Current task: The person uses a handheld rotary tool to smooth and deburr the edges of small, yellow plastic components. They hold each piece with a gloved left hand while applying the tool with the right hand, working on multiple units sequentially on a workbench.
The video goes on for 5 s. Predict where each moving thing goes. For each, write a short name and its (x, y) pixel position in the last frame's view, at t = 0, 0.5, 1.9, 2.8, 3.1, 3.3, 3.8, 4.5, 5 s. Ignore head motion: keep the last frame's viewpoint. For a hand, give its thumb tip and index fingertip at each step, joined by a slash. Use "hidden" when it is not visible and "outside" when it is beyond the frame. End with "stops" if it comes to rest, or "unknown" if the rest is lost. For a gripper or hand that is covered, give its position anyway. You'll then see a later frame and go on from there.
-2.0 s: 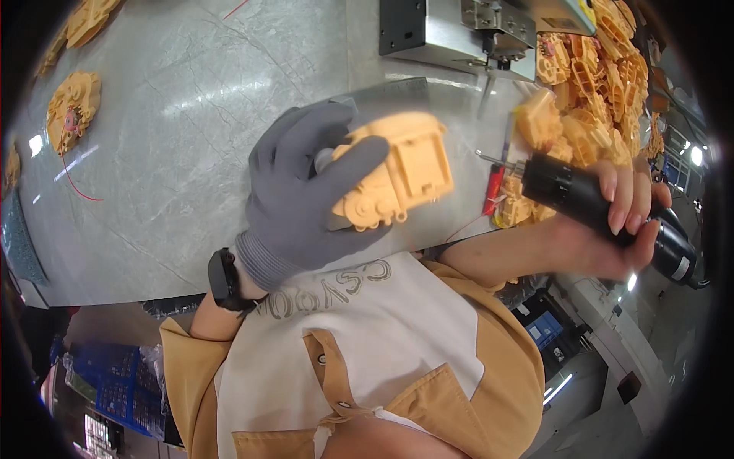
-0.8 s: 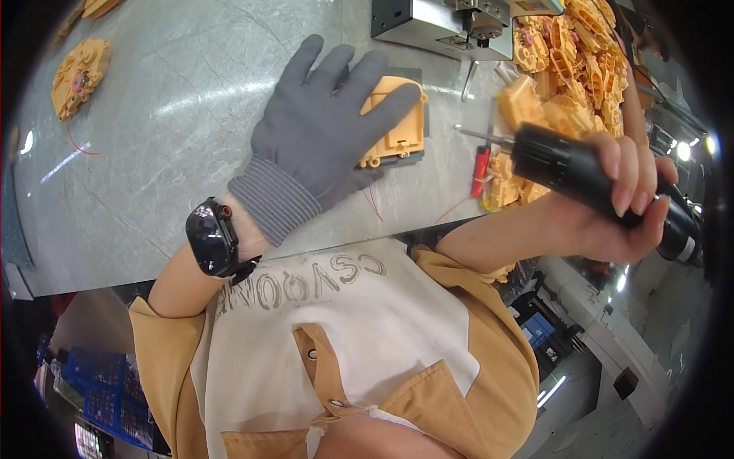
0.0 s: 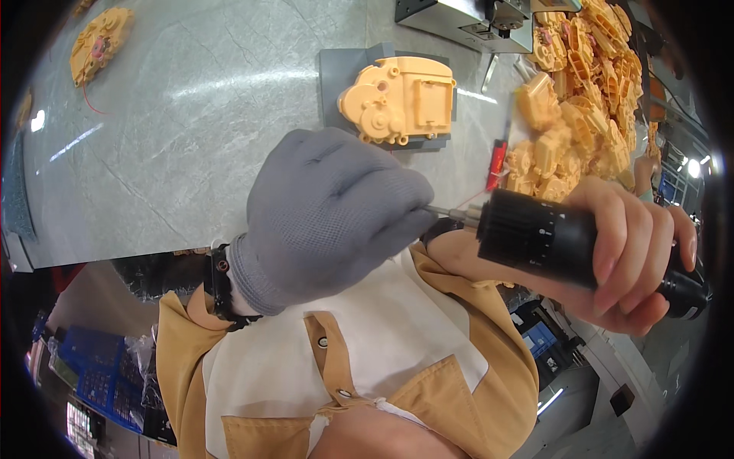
black electric rotary driver: (579, 250) (573, 267) (585, 248) (517, 34) (495, 12) (510, 33) (503, 378) (505, 391) (564, 229)
yellow plastic housing: (399, 101) (399, 101) (399, 101) (392, 98) (386, 98) (382, 99) (159, 199) hidden hidden
yellow plastic housing: (100, 45) (100, 45) (100, 45) (100, 45) (100, 45) (100, 45) (100, 45) (100, 45) (88, 113)
left hand: (409, 218)/(415, 182) (356, 134)/(414, 168) (359, 150)/(403, 136) (391, 140)/(360, 61) (390, 141)/(365, 55) (388, 142)/(363, 58) (126, 227)/(141, 164) unknown
right hand: (654, 320)/(682, 267) (648, 363)/(674, 326) (646, 356)/(685, 315) (540, 33)/outside (519, 20)/outside (511, 40)/outside (566, 427)/(592, 436) (600, 410)/(610, 404) (574, 247)/(601, 223)

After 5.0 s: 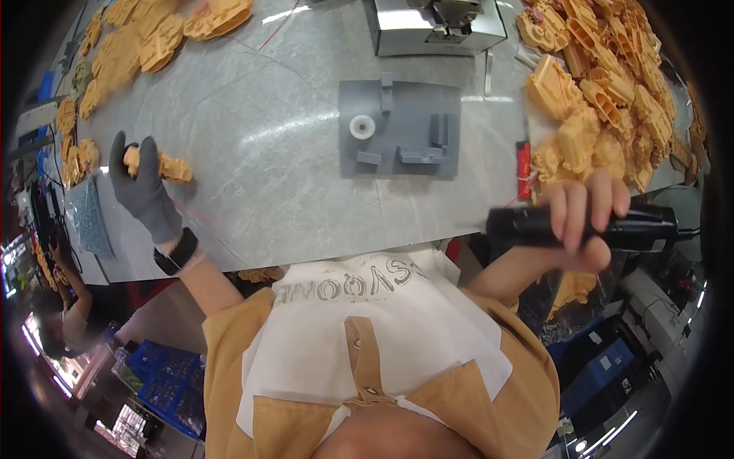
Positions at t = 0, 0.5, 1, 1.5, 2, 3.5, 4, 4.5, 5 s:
black electric rotary driver: (579, 227) (565, 176) (549, 155) (544, 158) (641, 95) (430, 131) outside (323, 176) (285, 178)
yellow plastic housing: (157, 164) (417, 113) (393, 121) (374, 116) (384, 114) (368, 121) (375, 120) stops
left hand: (147, 142)/(125, 136) (389, 151)/(408, 116) (375, 142)/(404, 76) (386, 154)/(414, 78) (405, 143)/(412, 74) (365, 165)/(347, 90) (359, 162)/(346, 84) stops
right hand: (593, 247)/(624, 213) (552, 152)/(582, 130) (526, 131)/(552, 100) (527, 132)/(557, 105) unknown

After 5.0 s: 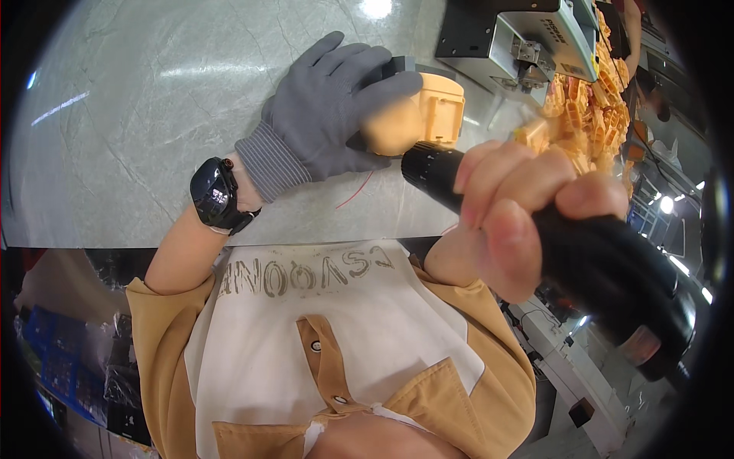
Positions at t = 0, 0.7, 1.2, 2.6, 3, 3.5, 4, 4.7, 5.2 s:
black electric rotary driver: (545, 229) (634, 145) (599, 206) (580, 282) (527, 440) outside (574, 357) (614, 300) (595, 288)
yellow plastic housing: (413, 115) (414, 115) (413, 112) (419, 115) (414, 59) (107, 266) hidden hidden hidden
left hand: (380, 150)/(431, 79) (373, 150)/(419, 78) (379, 154)/(414, 75) (410, 130)/(399, 48) (382, 50)/(385, 24) (120, 270)/(106, 267) unknown
right hand: (508, 224)/(591, 191) (645, 116)/(658, 115) (613, 188)/(661, 142) (599, 328)/(618, 334) (535, 422)/(538, 446) outside (572, 398)/(601, 386) (603, 348)/(659, 315) (592, 319)/(636, 273)

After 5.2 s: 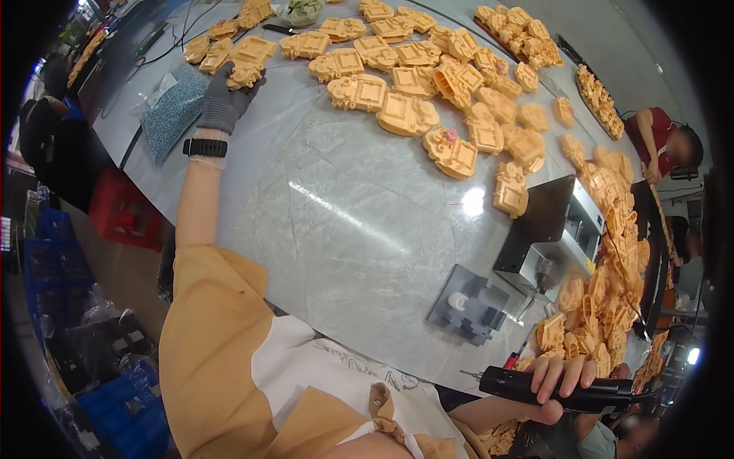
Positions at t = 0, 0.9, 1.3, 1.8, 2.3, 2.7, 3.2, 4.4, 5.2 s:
black electric rotary driver: (554, 390) (547, 387) (539, 394) (536, 407) (574, 390) (604, 301) (559, 371) (603, 302) (528, 352)
yellow plastic housing: (249, 61) (316, 93) (450, 303) (485, 319) (478, 302) stops
left hand: (229, 63)/(241, 62) (288, 90)/(288, 52) (440, 282)/(453, 261) (479, 302)/(495, 285) (470, 323)/(507, 297) (455, 326)/(493, 299) (454, 324)/(485, 291) (452, 325)/(479, 291) (446, 320)/(481, 289)
right hand: (551, 407)/(587, 379) (536, 396)/(573, 372) (532, 410)/(566, 390) (527, 418)/(559, 403) (585, 388)/(611, 368) (606, 275)/(623, 274) (555, 354)/(585, 337) (604, 275)/(621, 272) (514, 353)/(552, 328)

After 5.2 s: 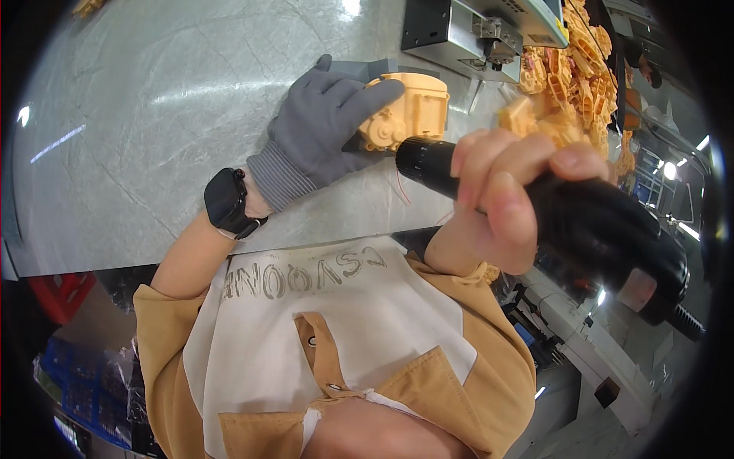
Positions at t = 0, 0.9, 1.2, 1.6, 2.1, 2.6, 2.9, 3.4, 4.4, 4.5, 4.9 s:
black electric rotary driver: (539, 207) (492, 203) (478, 199) (518, 192) (607, 112) (574, 113) (560, 93) (554, 80) (562, 82) (561, 79) (562, 90)
left hand: (362, 149)/(394, 85) (374, 149)/(402, 83) (373, 149)/(402, 86) (374, 152)/(401, 88) (368, 155)/(392, 84) (384, 159)/(389, 76) (383, 159)/(384, 74) (383, 153)/(387, 74) (384, 153)/(384, 72) (372, 152)/(385, 72) (369, 153)/(388, 71)
right hand: (506, 206)/(582, 149) (472, 216)/(554, 154) (463, 215)/(531, 170) (487, 222)/(568, 165) (605, 82)/(634, 73) (577, 91)/(606, 41) (570, 63)/(586, 30) (560, 44)/(572, 17) (566, 50)/(582, 20) (565, 47)/(581, 18) (558, 51)/(581, 21)

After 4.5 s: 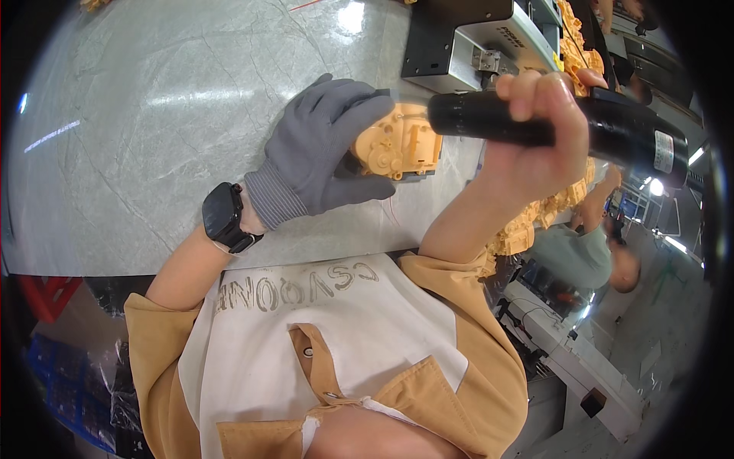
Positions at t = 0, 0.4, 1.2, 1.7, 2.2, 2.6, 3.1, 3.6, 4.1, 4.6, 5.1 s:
black electric rotary driver: (556, 123) (557, 136) (545, 138) (583, 279) (552, 235) (543, 252) (532, 248) (538, 253) (561, 239) (606, 120) (570, 220)
yellow plastic housing: (396, 141) (397, 142) (396, 144) (396, 179) hidden hidden hidden hidden hidden hidden hidden
yellow plastic housing: hidden hidden hidden hidden hidden hidden (386, 137) (407, 129) (402, 142) (383, 144) (390, 136)
left hand: (370, 178)/(389, 102) (367, 178)/(392, 102) (386, 168)/(382, 94) (339, 193)/(375, 184) (93, 276)/(87, 268) unknown
right hand: (565, 95)/(584, 63) (558, 102)/(584, 70) (489, 94)/(545, 67) (608, 298)/(630, 286) (565, 225)/(581, 201) (550, 242)/(572, 217) (540, 243)/(561, 216) (544, 247)/(567, 221) (571, 233)/(595, 210) (598, 77)/(620, 82) (553, 198)/(595, 165)

